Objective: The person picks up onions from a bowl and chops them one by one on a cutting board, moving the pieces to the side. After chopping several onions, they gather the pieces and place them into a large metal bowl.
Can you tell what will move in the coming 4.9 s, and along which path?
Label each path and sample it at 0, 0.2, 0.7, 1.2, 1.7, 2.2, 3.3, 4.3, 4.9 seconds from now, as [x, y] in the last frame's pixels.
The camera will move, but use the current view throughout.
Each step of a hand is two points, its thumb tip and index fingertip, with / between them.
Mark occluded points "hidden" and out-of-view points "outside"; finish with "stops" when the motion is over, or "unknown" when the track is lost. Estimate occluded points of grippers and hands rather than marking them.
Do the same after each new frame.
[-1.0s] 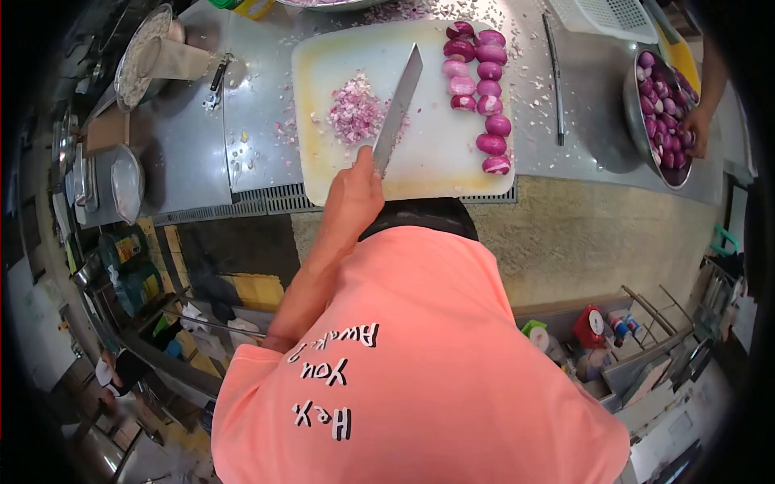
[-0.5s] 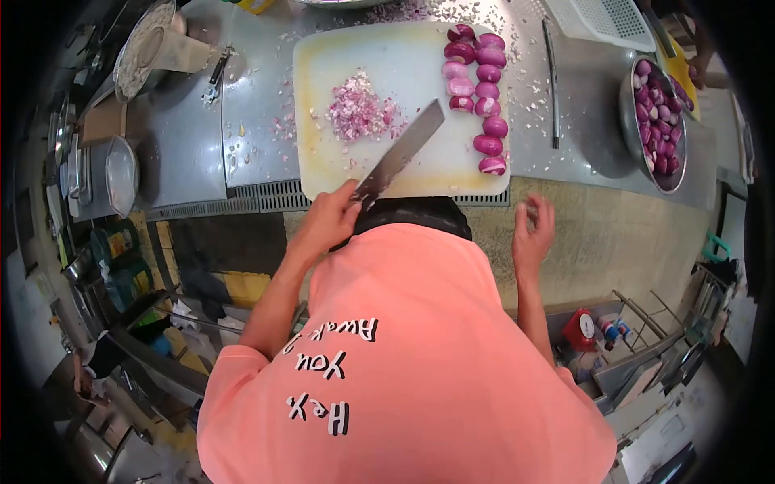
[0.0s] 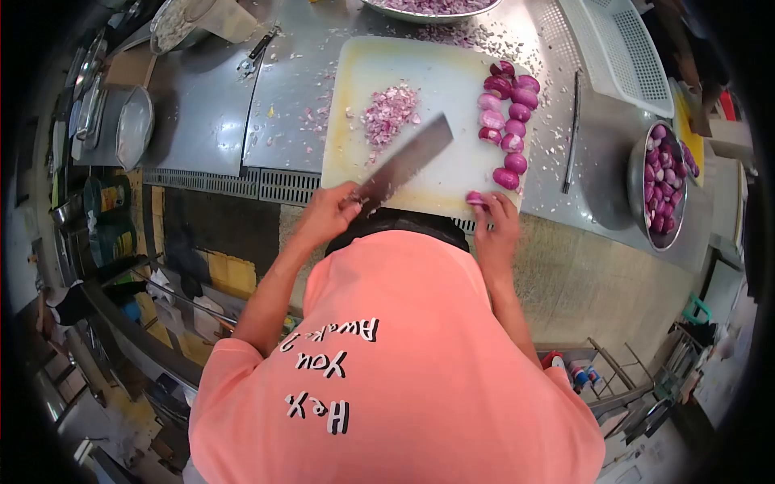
large kitchen knife: [406, 162] [385, 115] [410, 110] [415, 105] [420, 105] [423, 106] [415, 130] [423, 101] [435, 102]
peeled red onion half: [476, 198] [429, 152] [411, 132] [413, 131] [415, 131] [417, 134] [418, 141] [413, 138] [420, 141]
left hand: [359, 201]/[355, 193] [353, 167]/[349, 155] [381, 165]/[375, 158] [388, 158]/[383, 146] [394, 157]/[389, 147] [396, 158]/[390, 149] [390, 166]/[389, 157] [385, 163]/[387, 154] [401, 157]/[398, 148]
right hand: [481, 204]/[486, 192] [433, 155]/[435, 144] [425, 135]/[414, 123] [426, 136]/[417, 124] [427, 136]/[419, 126] [429, 136]/[421, 127] [424, 136]/[421, 131] [425, 134]/[419, 128] [431, 134]/[427, 130]

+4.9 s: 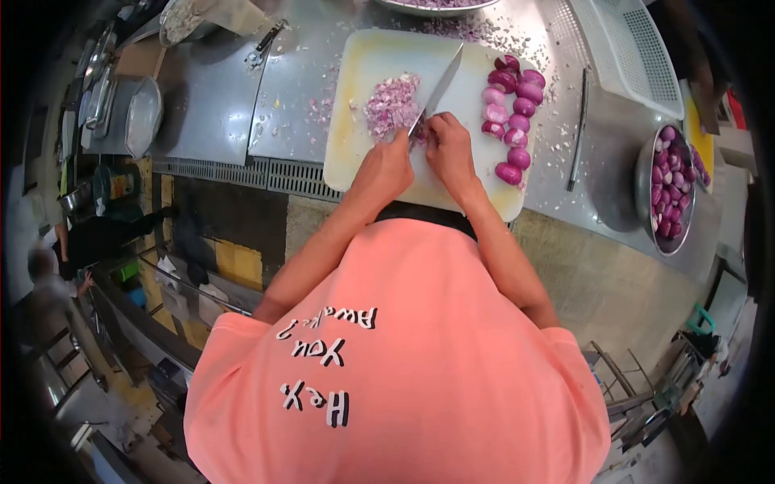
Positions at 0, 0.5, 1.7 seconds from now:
right hand: [433, 127]/[428, 122] [439, 129]/[433, 123] [500, 135]/[499, 128]

